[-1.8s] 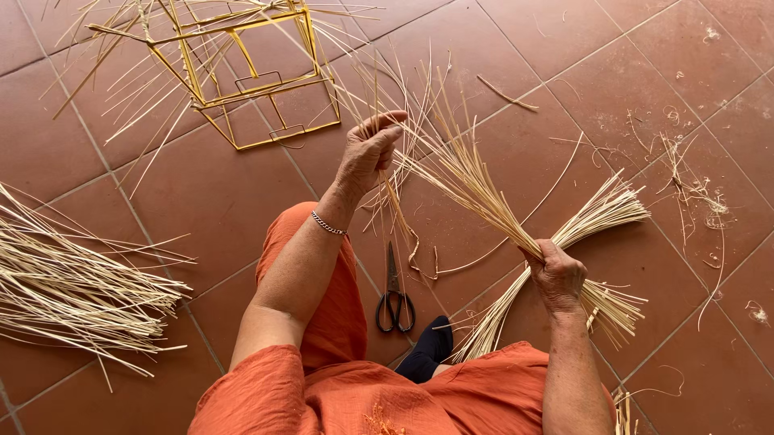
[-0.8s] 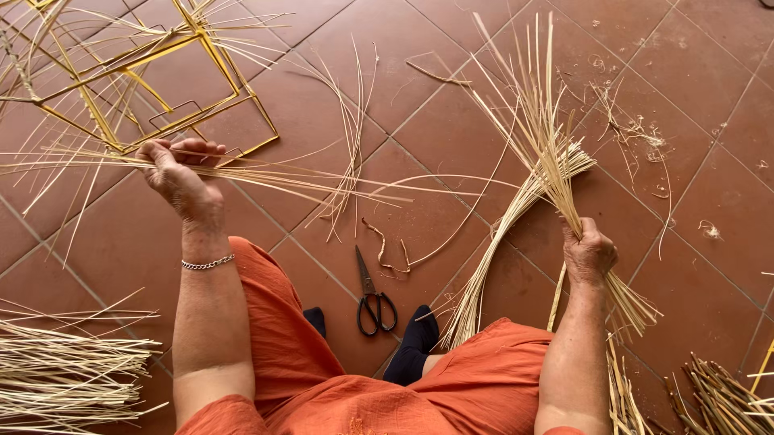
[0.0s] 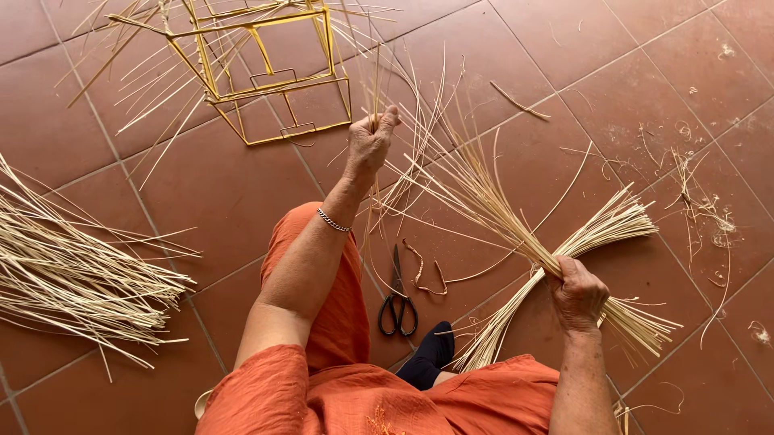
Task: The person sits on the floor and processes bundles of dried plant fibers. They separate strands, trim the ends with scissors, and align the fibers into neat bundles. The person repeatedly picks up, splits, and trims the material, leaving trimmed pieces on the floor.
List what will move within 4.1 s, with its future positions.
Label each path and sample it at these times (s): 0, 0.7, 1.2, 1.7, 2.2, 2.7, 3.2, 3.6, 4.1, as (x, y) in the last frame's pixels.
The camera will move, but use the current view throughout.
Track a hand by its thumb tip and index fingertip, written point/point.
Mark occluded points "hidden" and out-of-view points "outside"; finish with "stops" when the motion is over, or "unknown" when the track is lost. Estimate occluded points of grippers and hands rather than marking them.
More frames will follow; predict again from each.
thick bundle of straw-colored fiber strips: (514, 231) (517, 230) (562, 236) (622, 259) (562, 240) (511, 241) (507, 244) (552, 243) (649, 213)
small bunch of thin fiber strands: (375, 139) (391, 149) (313, 134) (293, 133) (369, 135) (399, 147) (405, 153) (359, 140) (351, 132)
left hand: (395, 109)/(402, 122) (412, 125)/(414, 134) (291, 93)/(302, 99) (257, 78)/(268, 87) (385, 112)/(389, 117) (432, 140)/(431, 129) (435, 139)/(436, 146) (363, 96)/(368, 106) (365, 112)/(373, 113)
right hand: (543, 260)/(555, 261) (543, 259)/(555, 259) (573, 263)/(585, 273) (614, 284)/(621, 298) (571, 261)/(582, 270) (530, 261)/(542, 262) (524, 262)/(537, 259) (579, 277)/(581, 274) (596, 230)/(593, 223)

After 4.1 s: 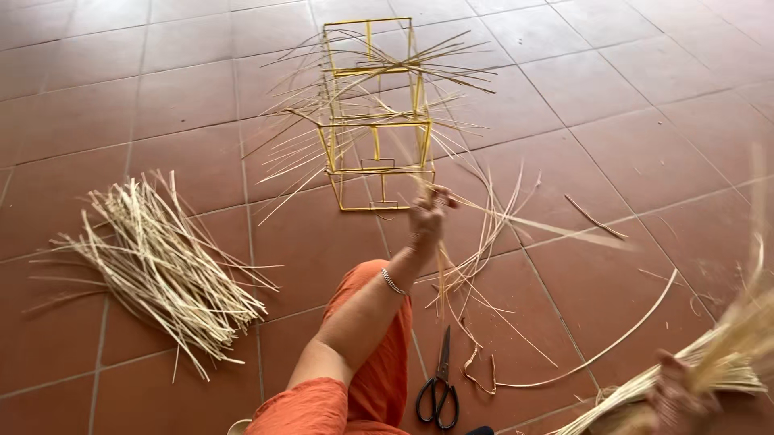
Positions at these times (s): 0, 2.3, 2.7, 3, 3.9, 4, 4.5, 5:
thick bundle of straw-colored fiber strips: (732, 344) (645, 252) (654, 288) (655, 289) (697, 322) (695, 315) (627, 255) (555, 276)
small bunch of thin fiber strands: (429, 205) (433, 140) (379, 116) (371, 116) (390, 201) (416, 198) stops
left hand: (444, 192)/(450, 193) (412, 100)/(408, 115) (394, 124)/(392, 127) (391, 134)/(395, 140) (416, 178)/(397, 148) (417, 168)/(406, 135) (501, 229)/(508, 227) (518, 223)/(524, 226)
right hand: (666, 350)/(664, 342) (594, 251)/(591, 254) (617, 269)/(615, 273) (619, 272)/(617, 276) (651, 300)/(650, 302) (653, 296)/(654, 298) (597, 279)/(584, 273) (549, 314)/(547, 307)

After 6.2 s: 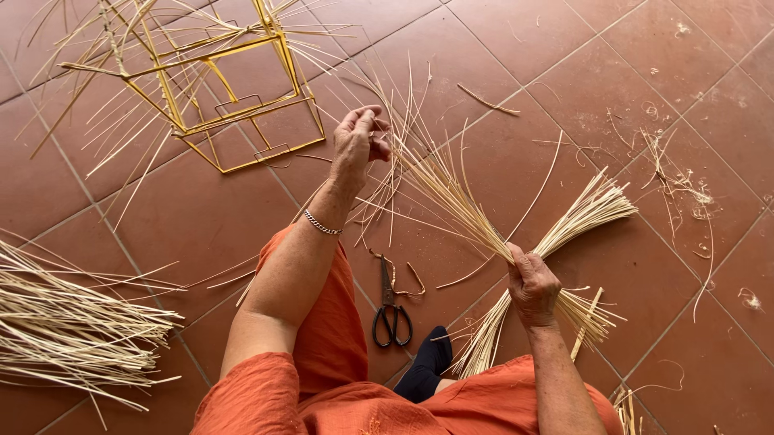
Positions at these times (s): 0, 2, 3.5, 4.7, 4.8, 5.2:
thick bundle of straw-colored fiber strips: (474, 221) (601, 192) (486, 196) (462, 193) (462, 198) (452, 197)
small bunch of thin fiber strands: (310, 203) (310, 203) (310, 203) (292, 180) (292, 180) (305, 194)
left hand: (366, 112)/(380, 112) (180, 217)/(182, 215) (311, 251)/(269, 212) (273, 252)/(265, 239) (280, 252)/(269, 233) (377, 225)/(352, 210)
right hand: (507, 257)/(510, 243) (595, 232)/(596, 235) (461, 221)/(467, 221) (440, 219)/(453, 214) (439, 223)/(453, 216) (437, 226)/(441, 226)

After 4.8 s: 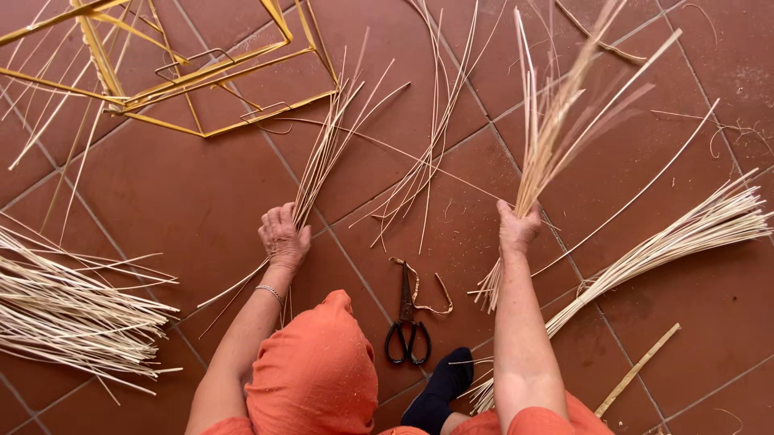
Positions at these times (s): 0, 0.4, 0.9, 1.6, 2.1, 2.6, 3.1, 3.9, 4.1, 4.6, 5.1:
thick bundle of straw-colored fiber strips: (536, 172) (523, 173) (627, 190) (642, 233) (619, 245) (669, 288) (593, 281) (570, 264) (580, 260) stops
small bunch of thin fiber strands: (312, 181) (332, 199) stops
sparse bunch of pale fiber strands: (437, 143) (437, 143) (438, 112) (395, 183) (551, 275) (529, 236) (497, 224) (491, 239) (482, 230) (457, 207) (462, 199)
left hand: (307, 225)/(294, 205) (421, 200)/(391, 177) (407, 168)/(404, 159) (382, 176)/(388, 179) (534, 222)/(536, 216) (518, 183)/(524, 189) (499, 157)/(521, 154) (492, 171)/(506, 176) (489, 165)/(500, 172) (468, 144)/(484, 145) (474, 146)/(489, 136)
right hand: (499, 201)/(518, 193) (496, 210)/(502, 209) (549, 222)/(548, 221) (555, 231)/(543, 225) (523, 255)/(516, 251) (594, 271)/(576, 268) (543, 295)/(514, 286) (498, 288)/(494, 284) (503, 285)/(498, 289) (545, 296)/(505, 269) (500, 288)/(493, 274)

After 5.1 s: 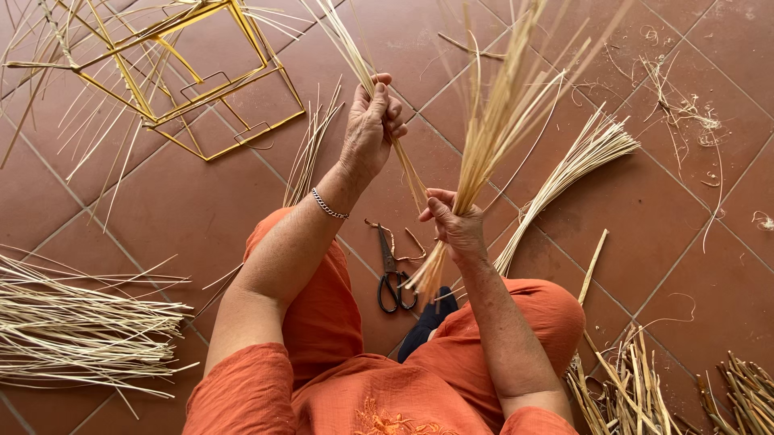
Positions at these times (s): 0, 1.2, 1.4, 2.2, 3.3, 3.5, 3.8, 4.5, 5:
thick bundle of straw-colored fiber strips: (481, 160) (498, 179) (497, 178) (515, 159) (499, 154) (491, 153) (488, 154) (530, 190) (496, 135)
sparse bunch of pale fiber strands: (366, 79) (429, 103) (432, 107) (396, 96) (445, 108) (436, 106) (435, 104) (456, 118) (463, 112)
left hand: (380, 83)/(389, 79) (450, 151)/(458, 147) (452, 152)/(461, 149) (413, 119)/(429, 109) (441, 146)/(448, 141) (442, 148)/(441, 149) (441, 153)/(444, 154) (437, 173)/(436, 173) (455, 182)/(456, 176)
right hand: (434, 200)/(427, 195) (469, 183)/(442, 170) (470, 181)/(442, 168) (454, 189)/(454, 185) (453, 190)/(438, 190) (448, 191)/(434, 191) (453, 184)/(432, 193) (558, 136)/(549, 139) (454, 158)/(452, 163)

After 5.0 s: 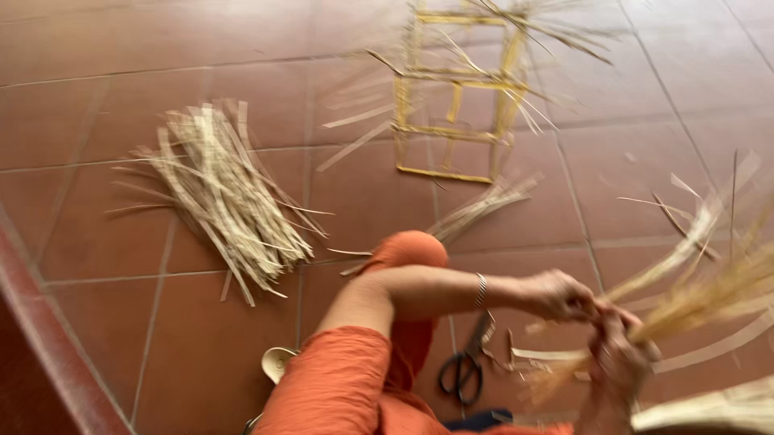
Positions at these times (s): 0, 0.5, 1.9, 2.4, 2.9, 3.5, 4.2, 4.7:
thick bundle of straw-colored fiber strips: (671, 317) (650, 330) (643, 305) (625, 300) outside outside outside outside
small bunch of thin fiber strands: (457, 224) (457, 224) (457, 224) (457, 224) (457, 224) (457, 224) (398, 250) (454, 248)
sparse bunch of pale fiber strands: (647, 275) (586, 222) (612, 297) (592, 296) (531, 195) (448, 218) (435, 230) (498, 222)
left hand: (590, 324)/(593, 320) (584, 258)/(592, 252) (517, 337)/(519, 337) (535, 313)/(530, 318) (483, 213)/(482, 218) (375, 267)/(377, 261) (361, 285)/(358, 271) (459, 269)/(462, 266)
right hand: (610, 305)/(605, 307) (599, 316)/(575, 300) (584, 312)/(576, 307) (577, 307)/(575, 304) (738, 430)/(720, 419) outside outside outside

